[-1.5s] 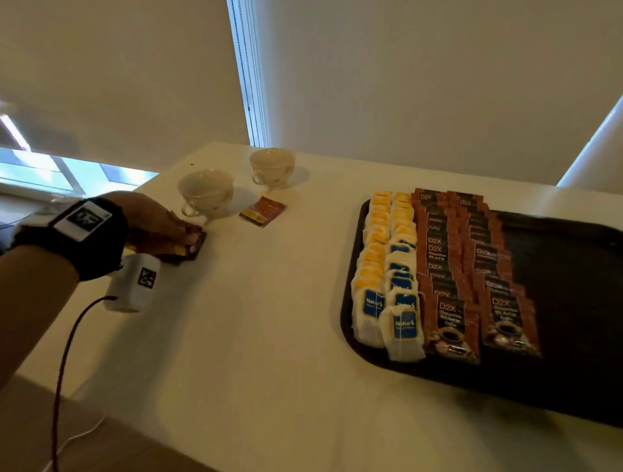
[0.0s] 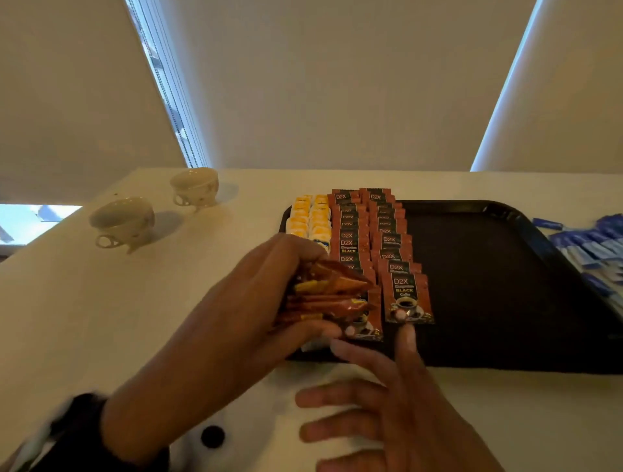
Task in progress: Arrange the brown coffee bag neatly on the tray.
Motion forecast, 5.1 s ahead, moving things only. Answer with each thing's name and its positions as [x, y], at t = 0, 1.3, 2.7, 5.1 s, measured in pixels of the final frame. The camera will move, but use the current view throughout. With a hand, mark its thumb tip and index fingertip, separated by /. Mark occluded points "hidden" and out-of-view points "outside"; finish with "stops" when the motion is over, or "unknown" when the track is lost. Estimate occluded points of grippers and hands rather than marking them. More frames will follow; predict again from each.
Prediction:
brown coffee sachet: hidden [357, 136] [382, 122] [389, 299]

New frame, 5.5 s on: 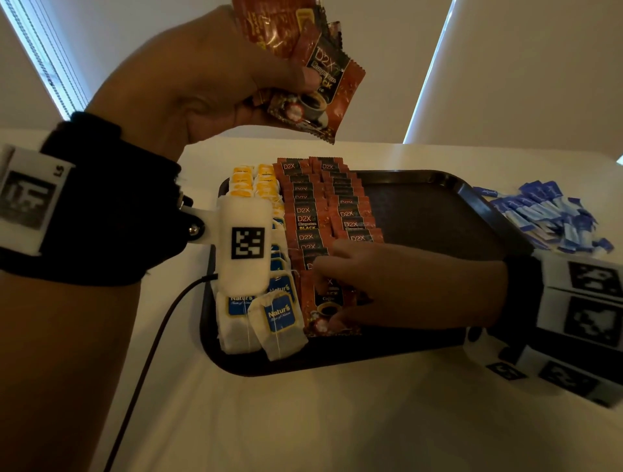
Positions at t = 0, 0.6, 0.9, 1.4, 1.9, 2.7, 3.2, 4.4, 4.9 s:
stack of brown coffee sachets: hidden [277, 34] [281, 61] [311, 85] [310, 91] [306, 99] [312, 105] [317, 133] [345, 140]
brown coffee sachet: [374, 267] [370, 248] [367, 238] stops
brown coffee sachet: hidden [316, 84] [313, 103] [357, 148] [392, 287] [373, 279] [370, 276] [381, 272] [381, 272]
brown coffee sachet: hidden hidden hidden hidden hidden hidden hidden [395, 94] [397, 144]
right hand: [325, 317]/[298, 274] [319, 296]/[302, 260] [322, 153]/[331, 174] [378, 154]/[372, 169] [404, 271]/[412, 279] [382, 258]/[388, 246] [369, 297]/[371, 272] [405, 110]/[400, 115] [370, 150]/[375, 172]

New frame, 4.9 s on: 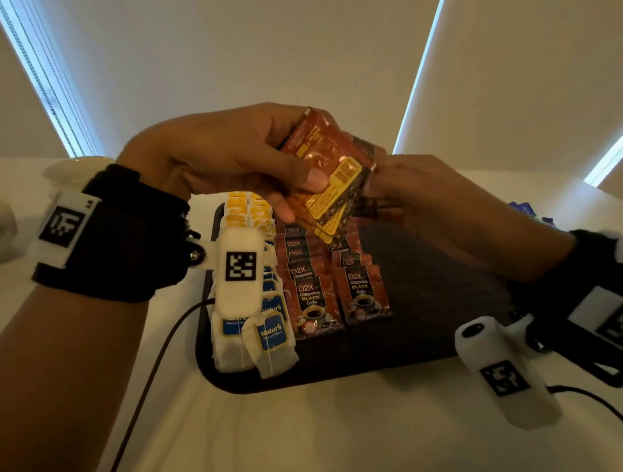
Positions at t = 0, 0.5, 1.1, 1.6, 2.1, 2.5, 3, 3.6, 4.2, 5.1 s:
stack of brown coffee sachets: [326, 175] [281, 156] [279, 161] [279, 166] [317, 177] [341, 169] [351, 181] [347, 177] [313, 141] [293, 138]
brown coffee sachet: [370, 180] [342, 318] [321, 326] [311, 309] stops
brown coffee sachet: hidden hidden hidden hidden hidden hidden hidden hidden [303, 175] [330, 138]
left hand: [326, 188]/[342, 163] [285, 167]/[300, 147] [285, 172]/[297, 151] [289, 176]/[298, 157] [309, 144]/[320, 173] [320, 147]/[319, 172] [292, 124]/[291, 135] [299, 162]/[344, 154] [308, 152]/[311, 112] [317, 119]/[304, 119]
right hand: [348, 183]/[353, 203] [359, 315]/[349, 291] [316, 327]/[312, 296] [304, 314]/[301, 293] [304, 187]/[306, 165] [343, 170]/[327, 158] [357, 166]/[344, 175] [329, 181]/[320, 175] [333, 148]/[352, 120] [344, 135]/[347, 127]

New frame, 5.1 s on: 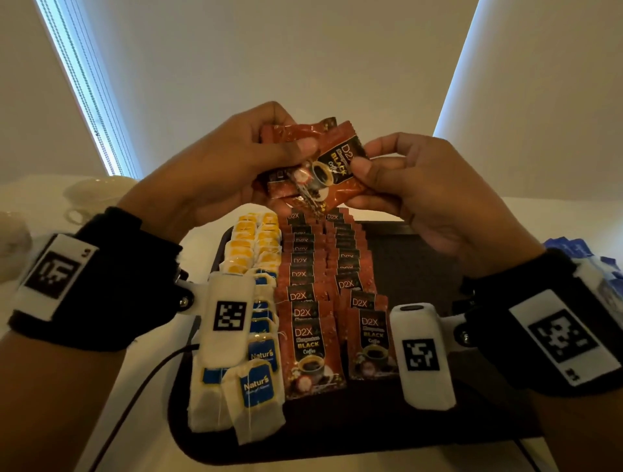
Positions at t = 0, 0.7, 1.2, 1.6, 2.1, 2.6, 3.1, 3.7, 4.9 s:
stack of brown coffee sachets: [292, 165] [275, 148] [276, 149] hidden hidden hidden [298, 196] [293, 213] [294, 211]
brown coffee sachet: [329, 167] [357, 306] [321, 373] hidden hidden hidden [309, 356] stops
brown coffee sachet: hidden hidden hidden hidden hidden hidden hidden [293, 199] [368, 362]
left hand: [317, 145]/[306, 145] [285, 124]/[270, 123] [290, 126]/[274, 124] unknown
right hand: [352, 162]/[357, 153] [365, 275]/[367, 266] [313, 336]/[322, 314] unknown

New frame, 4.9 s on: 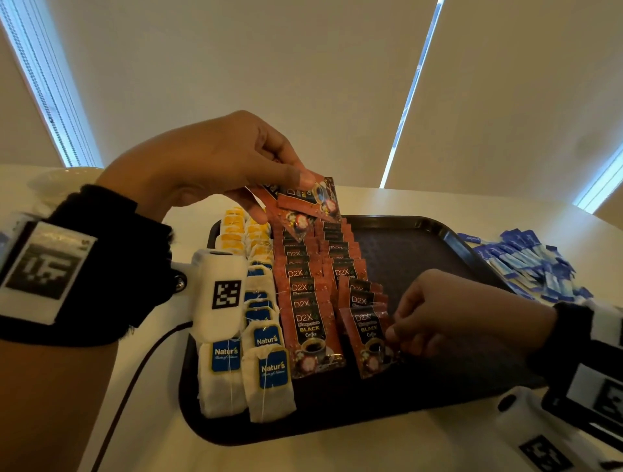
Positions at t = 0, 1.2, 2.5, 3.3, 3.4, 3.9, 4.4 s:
stack of brown coffee sachets: [300, 202] [298, 207] [306, 227] [288, 235] [280, 229] [279, 284] [327, 346]
brown coffee sachet: [370, 341] [362, 330] [369, 326] [369, 326] [369, 326] hidden hidden
brown coffee sachet: hidden hidden [315, 217] [396, 335] [395, 358] [375, 351] [403, 400]
left hand: [314, 178]/[307, 185] [312, 184]/[305, 191] [303, 203]/[314, 202] [307, 203]/[314, 198] [299, 197]/[304, 193] [290, 258]/[299, 251] [336, 323]/[339, 303]
right hand: [389, 333]/[395, 338] [356, 349]/[350, 323] [348, 302]/[349, 258] [418, 326]/[420, 337] [414, 348]/[417, 363] [389, 342]/[396, 345] [343, 352]/[349, 344]

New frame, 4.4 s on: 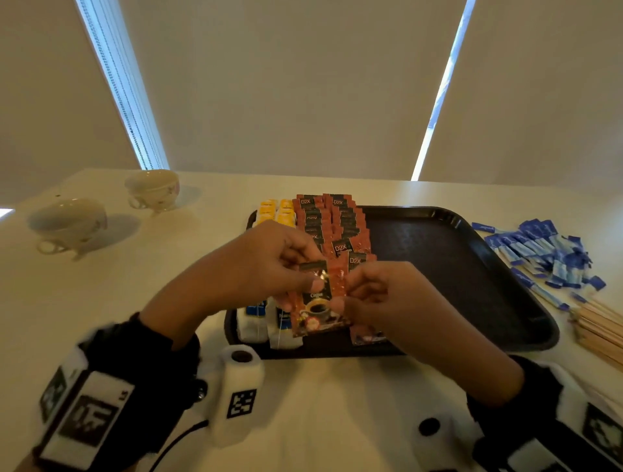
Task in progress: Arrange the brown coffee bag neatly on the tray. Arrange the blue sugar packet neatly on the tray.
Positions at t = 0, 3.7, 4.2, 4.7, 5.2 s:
bunch of blue sugar packets: [537, 250] hidden hidden hidden [423, 129]

